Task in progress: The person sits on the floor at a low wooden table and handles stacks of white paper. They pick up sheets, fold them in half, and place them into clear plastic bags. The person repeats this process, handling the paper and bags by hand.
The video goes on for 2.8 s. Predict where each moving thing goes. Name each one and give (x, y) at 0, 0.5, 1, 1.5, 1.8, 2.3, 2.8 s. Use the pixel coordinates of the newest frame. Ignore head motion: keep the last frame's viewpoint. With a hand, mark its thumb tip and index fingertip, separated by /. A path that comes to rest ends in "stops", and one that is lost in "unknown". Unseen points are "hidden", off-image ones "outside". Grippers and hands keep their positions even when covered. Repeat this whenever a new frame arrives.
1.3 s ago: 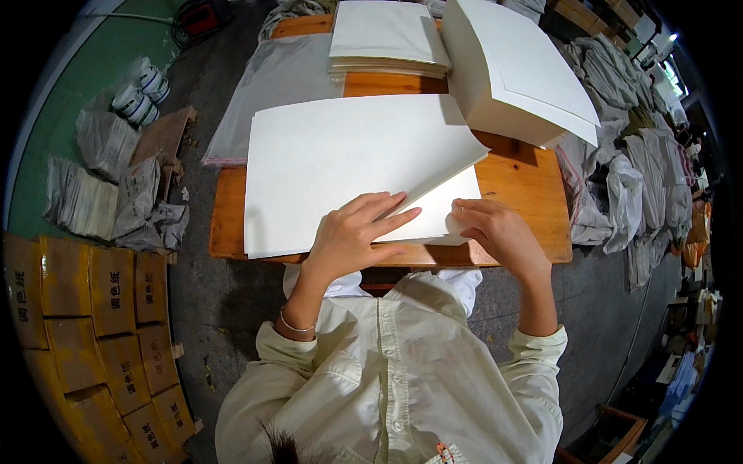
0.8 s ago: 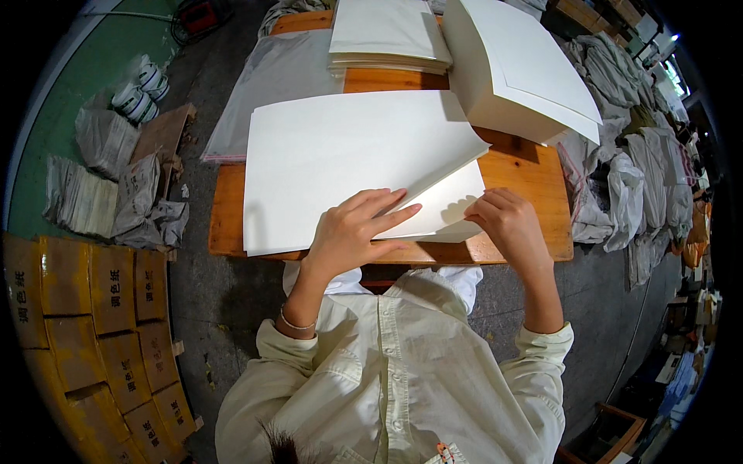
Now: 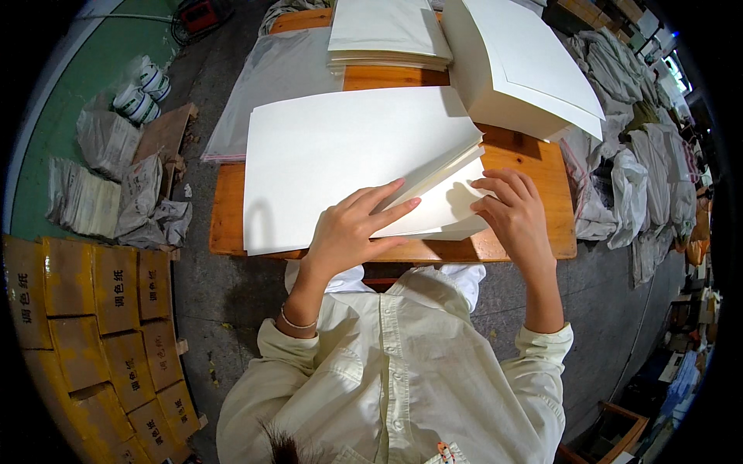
batch of white paper sheets: (352, 157) (353, 157) (368, 169) (368, 164) (370, 69) (388, 92) (382, 104)
left hand: (399, 238)/(418, 201) (385, 218)/(420, 198) (379, 240)/(417, 218) (237, 172)/(231, 150) (228, 132)/(220, 123) (250, 141)/(237, 125) (270, 143)/(253, 132)
right hand: (481, 210)/(481, 205) (480, 203)/(487, 182) (510, 138)/(462, 160) (533, 187)/(527, 163) (537, 162)/(535, 141) (520, 152)/(520, 117) (494, 158)/(492, 137)

